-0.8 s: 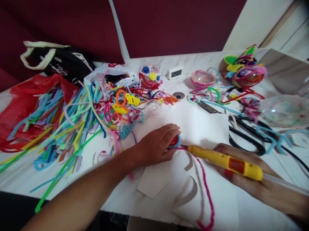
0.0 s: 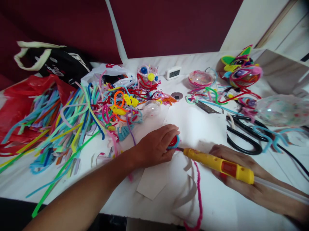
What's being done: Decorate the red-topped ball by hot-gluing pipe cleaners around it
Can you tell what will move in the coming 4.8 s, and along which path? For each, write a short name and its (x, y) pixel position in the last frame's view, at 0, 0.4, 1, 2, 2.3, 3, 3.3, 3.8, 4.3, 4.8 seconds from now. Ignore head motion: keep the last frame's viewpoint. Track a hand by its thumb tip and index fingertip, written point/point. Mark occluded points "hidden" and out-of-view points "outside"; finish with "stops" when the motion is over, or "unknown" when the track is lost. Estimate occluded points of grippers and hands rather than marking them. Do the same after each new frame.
yellow hot glue gun: (220, 166) (218, 166) (218, 162) (217, 156) (216, 154) (216, 157) (216, 159) (216, 154) (216, 155) (217, 161)
right hand: (218, 173)/(210, 168) (217, 171)/(215, 172) (219, 168)/(222, 172) (217, 163)/(214, 161) (217, 160)/(215, 161) (217, 163)/(216, 165) (219, 165)/(219, 168) (216, 161)/(216, 163) (216, 162)/(217, 164) (217, 167)/(216, 168)

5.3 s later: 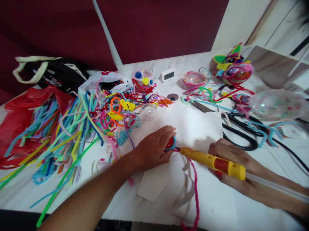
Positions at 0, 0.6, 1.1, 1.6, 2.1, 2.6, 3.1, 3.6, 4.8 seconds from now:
yellow hot glue gun: (213, 162) (213, 162) (213, 156) (211, 142) (201, 142) (202, 154) stops
magenta pipe cleaner: (196, 183) (196, 183) (196, 183) (196, 183) (196, 183) (223, 194) (233, 185) (230, 176) (228, 168)
right hand: (214, 169)/(214, 172) (214, 169)/(217, 173) (214, 164)/(215, 165) (215, 148)/(213, 145) (210, 160)/(202, 150) (186, 149)/(181, 150) (182, 142)/(179, 145) (179, 140)/(177, 142) (179, 138)/(178, 142)

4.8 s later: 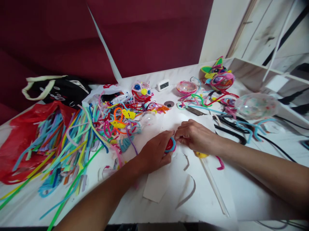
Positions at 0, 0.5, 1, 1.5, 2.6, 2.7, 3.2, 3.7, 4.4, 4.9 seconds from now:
yellow hot glue gun: (199, 153) (199, 153) (199, 153) (199, 153) (199, 153) (199, 153) (199, 153) (199, 153) (199, 153) (199, 143)
magenta pipe cleaner: (219, 160) (220, 159) (221, 161) (226, 170) (220, 178) (219, 176) (220, 176) (219, 177) (214, 176) (201, 167)
left hand: (170, 154)/(176, 133) (170, 154)/(172, 132) (173, 157)/(169, 140) (169, 160)/(169, 139) (171, 153)/(174, 138) (170, 153)/(174, 137) (170, 152)/(176, 137) (171, 153)/(178, 139) (169, 152)/(178, 140) (167, 152)/(177, 142)
right hand: (178, 140)/(177, 144) (177, 139)/(171, 139) (175, 141)/(169, 139) (176, 146)/(175, 145) (176, 148)/(174, 148) (176, 148)/(174, 147) (177, 147)/(175, 148) (178, 149)/(177, 149) (177, 147)/(177, 150) (216, 151)/(197, 139)

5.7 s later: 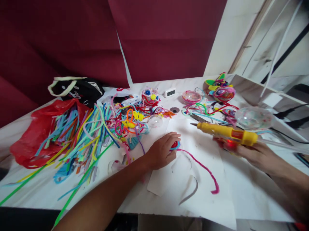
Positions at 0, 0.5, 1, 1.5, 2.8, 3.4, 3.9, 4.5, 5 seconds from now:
yellow hot glue gun: (227, 133) (213, 155) (209, 155) (209, 156) hidden (208, 158) (208, 157) (208, 155) (207, 152)
right hand: (227, 145)/(219, 141) (216, 160)/(206, 154) (211, 162)/(203, 157) (211, 162)/(209, 164) unknown

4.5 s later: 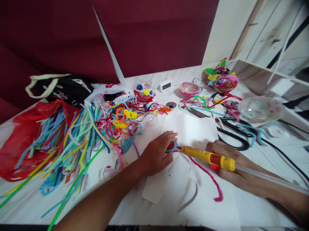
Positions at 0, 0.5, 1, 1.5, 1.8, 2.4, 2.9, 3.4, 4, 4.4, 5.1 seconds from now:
yellow hot glue gun: (209, 157) (207, 153) (206, 149) (206, 149) (207, 152) (207, 159) (213, 144) (206, 149) (236, 151) stops
magenta pipe cleaner: (205, 171) (205, 171) (205, 171) (205, 171) (205, 171) (205, 171) (205, 171) (205, 171) (180, 146) (178, 140) (178, 141)
left hand: (170, 154)/(180, 142) (170, 154)/(180, 141) (170, 154)/(179, 136) (170, 153)/(179, 135) (170, 154)/(179, 135) (170, 153)/(178, 135) (170, 153)/(178, 135) (170, 154)/(178, 136) (169, 154)/(177, 136) (169, 154)/(177, 136) (168, 153)/(172, 139)
right hand: (213, 165)/(212, 168) (211, 159)/(209, 161) (209, 157)/(203, 155) (210, 157)/(207, 157) (210, 160)/(202, 156) (211, 165)/(215, 171) (218, 153)/(212, 146) (197, 164)/(196, 153) (185, 144)/(182, 147) (179, 141)/(179, 142) (180, 141)/(179, 143)

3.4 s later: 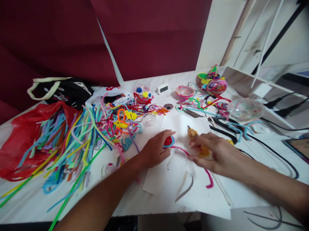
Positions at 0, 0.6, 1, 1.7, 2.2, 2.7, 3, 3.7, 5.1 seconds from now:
yellow hot glue gun: (200, 144) (226, 144) stops
magenta pipe cleaner: (204, 167) (177, 143) (175, 138) (175, 138) (180, 139) (184, 142) (184, 142) (184, 142) (178, 142)
left hand: (168, 150)/(176, 134) (167, 150)/(175, 133) (168, 150)/(174, 133) (167, 149)/(170, 136) (173, 155)/(169, 135) (174, 158)/(173, 137) (175, 154)/(174, 136) (172, 152)/(175, 138) (174, 157)/(177, 137)
right hand: (192, 156)/(191, 148) (182, 140)/(179, 143) (177, 138)/(177, 139) (177, 138)/(176, 140) (178, 140)/(180, 142) (180, 144)/(182, 146) (180, 143)/(182, 145) (183, 143)/(181, 144) (178, 141)/(178, 142)

